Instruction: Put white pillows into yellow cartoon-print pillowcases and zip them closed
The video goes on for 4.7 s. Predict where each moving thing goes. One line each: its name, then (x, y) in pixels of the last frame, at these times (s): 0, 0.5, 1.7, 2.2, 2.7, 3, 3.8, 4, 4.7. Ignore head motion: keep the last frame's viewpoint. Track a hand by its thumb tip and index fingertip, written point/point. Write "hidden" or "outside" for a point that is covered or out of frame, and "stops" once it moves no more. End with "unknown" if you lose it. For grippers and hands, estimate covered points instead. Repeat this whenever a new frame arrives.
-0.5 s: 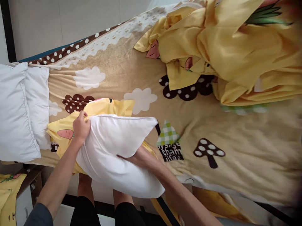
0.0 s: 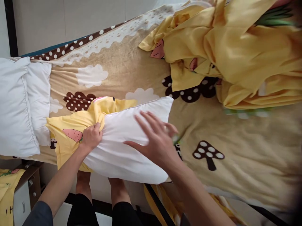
white pillow with navy side panel: (127, 141) (131, 142) (123, 125) (120, 128) (116, 131) (113, 147) (137, 171) (136, 186) (106, 185)
yellow cartoon-print pillowcase: (78, 129) (79, 130) (71, 131) (71, 132) (69, 133) (86, 170) (95, 125) (94, 127) (95, 132)
left hand: (98, 131)/(99, 130) (98, 129)/(104, 133) (102, 164)/(103, 163) (101, 156)/(98, 158) (100, 162)/(101, 162) (129, 198)/(133, 186) (95, 156)/(98, 139) (93, 165)/(97, 147) (104, 214)/(96, 163)
right hand: (127, 134)/(136, 112) (97, 127)/(96, 131) (94, 145)/(88, 146) unknown

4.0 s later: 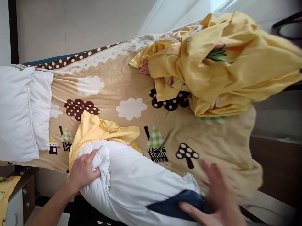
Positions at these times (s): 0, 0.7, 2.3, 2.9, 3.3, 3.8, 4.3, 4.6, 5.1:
white pillow with navy side panel: (132, 182) (106, 184) (101, 187) (99, 173) (96, 162) (97, 166) (80, 162) (82, 145) (82, 132)
yellow cartoon-print pillowcase: (94, 132) (96, 136) (96, 144) (95, 139) (98, 134) (98, 134) (83, 133) (95, 152) (96, 149)
left hand: (94, 166)/(97, 150) (105, 210)/(98, 164) unknown
right hand: (179, 199)/(209, 168) (104, 166)/(103, 168) (125, 167)/(115, 172) (116, 149)/(118, 143) (118, 141)/(117, 139) (122, 145)/(121, 144) (111, 137)/(109, 137) (102, 132)/(104, 132) (109, 125)/(107, 124)

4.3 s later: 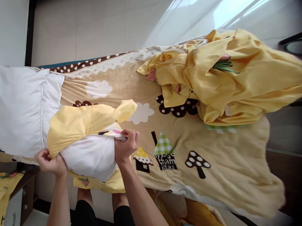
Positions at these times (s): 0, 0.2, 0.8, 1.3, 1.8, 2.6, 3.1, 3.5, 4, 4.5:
white pillow with navy side panel: (91, 157) (90, 144) (90, 132) (91, 135) (84, 139) (89, 133) (89, 131) (89, 132) (89, 133) (92, 131)
yellow cartoon-print pillowcase: (92, 132) (102, 153) (102, 150) (94, 127) (96, 130) (96, 133) (98, 133) (97, 134) (97, 135) (99, 136)
left hand: (53, 148)/(50, 153) (64, 132)/(63, 131) (66, 133)/(65, 129) (56, 141)/(57, 142) unknown
right hand: (121, 136)/(119, 135) (110, 132)/(112, 133) (117, 126)/(115, 125) (126, 143)/(119, 141) (128, 151)/(117, 152) (117, 137)/(109, 133) (113, 139)/(105, 132) (112, 140)/(105, 133) (112, 140)/(105, 134) (116, 135)/(116, 132)

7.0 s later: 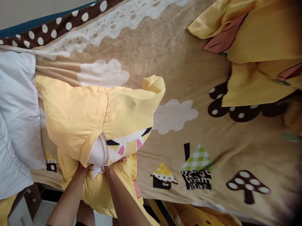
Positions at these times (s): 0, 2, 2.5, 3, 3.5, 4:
white pillow with navy side panel: hidden hidden hidden (94, 143) (92, 150) outside
yellow cartoon-print pillowcase: hidden hidden hidden (99, 148) (97, 162) outside

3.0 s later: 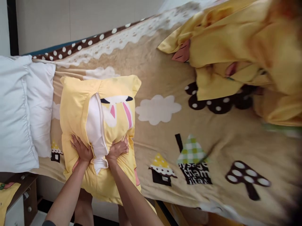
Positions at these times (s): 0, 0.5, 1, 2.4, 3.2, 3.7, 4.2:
white pillow with navy side panel: (96, 133) (94, 137) (88, 144) hidden hidden hidden hidden
yellow cartoon-print pillowcase: (100, 138) (98, 148) (88, 201) hidden hidden hidden hidden
left hand: (90, 142)/(77, 135) (60, 162)/(68, 162) (8, 216)/(29, 186) unknown
right hand: (114, 140)/(121, 134) (137, 183)/(130, 178) unknown

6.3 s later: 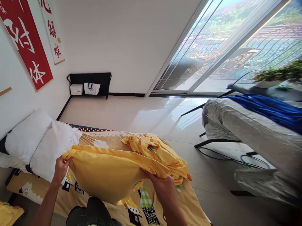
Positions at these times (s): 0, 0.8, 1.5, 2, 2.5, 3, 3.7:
yellow cartoon-print pillowcase: (109, 173) (118, 178) (118, 174) (110, 169) (114, 168) (116, 176) (106, 174)
left hand: (74, 157)/(73, 155) (78, 162)/(79, 162) (71, 157)/(73, 156) (72, 153)/(72, 154) (74, 155)/(73, 155) (85, 154)/(85, 142) (113, 156)/(103, 162)

